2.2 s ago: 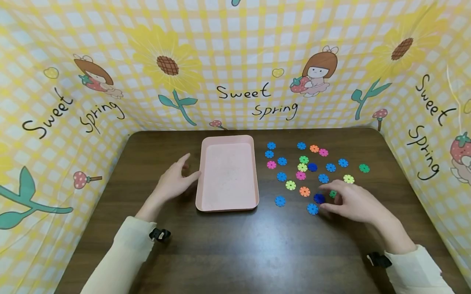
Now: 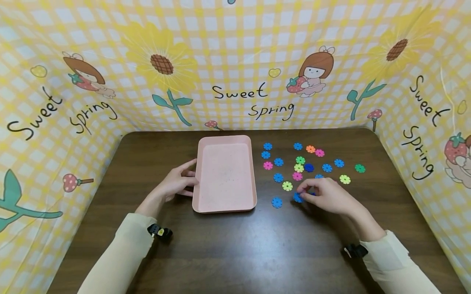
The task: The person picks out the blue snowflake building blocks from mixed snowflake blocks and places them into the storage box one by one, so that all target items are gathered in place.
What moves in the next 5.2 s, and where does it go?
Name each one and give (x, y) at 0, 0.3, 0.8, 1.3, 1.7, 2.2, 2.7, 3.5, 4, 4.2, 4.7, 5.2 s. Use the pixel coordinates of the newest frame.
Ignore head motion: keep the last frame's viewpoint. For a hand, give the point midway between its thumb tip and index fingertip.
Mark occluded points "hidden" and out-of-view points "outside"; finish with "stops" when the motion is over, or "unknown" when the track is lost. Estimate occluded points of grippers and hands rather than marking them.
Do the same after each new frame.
blue snowflake block: (297, 198) (283, 189) (258, 184) (231, 187) (218, 191) stops
right hand: (290, 195) (277, 187) (250, 181) (225, 185) (212, 190) (209, 190) (212, 188) (242, 186) (261, 196) (264, 199) (268, 202) (268, 202)

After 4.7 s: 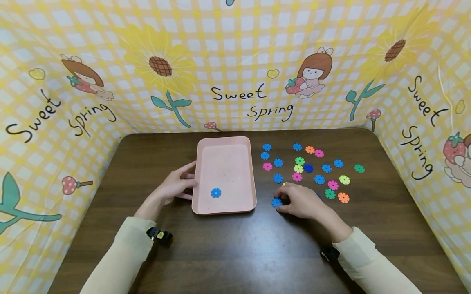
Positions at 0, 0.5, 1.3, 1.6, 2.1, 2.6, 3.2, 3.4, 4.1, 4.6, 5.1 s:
blue snowflake block: (277, 203) (277, 204) (275, 201) (274, 201) (266, 191) (246, 182) (223, 180) (219, 180) (217, 181) stops
right hand: (268, 203) (268, 203) (266, 201) (265, 200) (257, 190) (238, 181) (215, 178) (211, 178) (208, 178) (216, 174) (237, 174)

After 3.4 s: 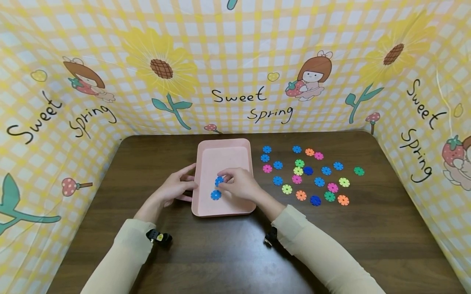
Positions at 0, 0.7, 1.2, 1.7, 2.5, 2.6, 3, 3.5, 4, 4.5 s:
right hand: (211, 180) (208, 180) (216, 176) (237, 176) (264, 176) (266, 176) (267, 179) (267, 181) (265, 180) (261, 174)

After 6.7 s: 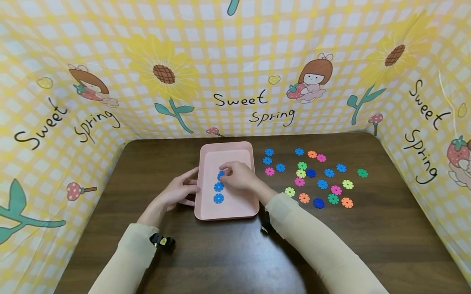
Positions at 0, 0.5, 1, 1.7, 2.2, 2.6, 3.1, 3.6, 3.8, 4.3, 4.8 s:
blue snowflake block: (280, 167) (280, 167) (280, 167) (280, 167) (280, 168) (280, 169) (277, 171) (270, 168) (265, 166) (243, 166) (230, 166)
right hand: (212, 173) (222, 166) (260, 158) (271, 166) (271, 168) (271, 170) (270, 169) (264, 166) (259, 165) (237, 165) (223, 164)

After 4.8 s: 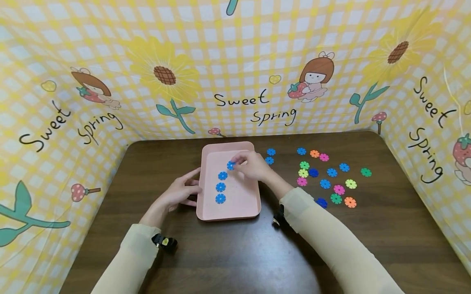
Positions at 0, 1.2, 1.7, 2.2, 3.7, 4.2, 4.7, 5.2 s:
blue snowflake block: (269, 160) (269, 160) (269, 160) (269, 160) (269, 161) (269, 162) (269, 159) (257, 153)
right hand: (225, 164) (219, 163) (237, 151) (258, 154) (260, 162) (260, 159) (260, 156) (248, 151)

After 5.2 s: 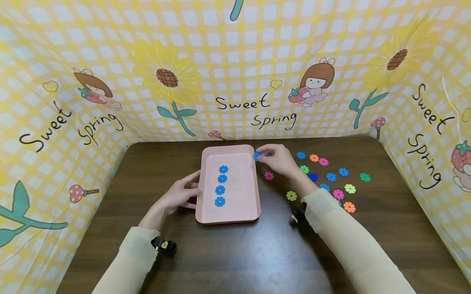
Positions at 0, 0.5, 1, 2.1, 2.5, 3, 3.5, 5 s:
blue snowflake block: (257, 156) (236, 157) (226, 159) stops
right hand: (248, 154) (229, 154) (221, 156) (225, 156) (246, 149) (261, 148) (262, 153) (262, 158)

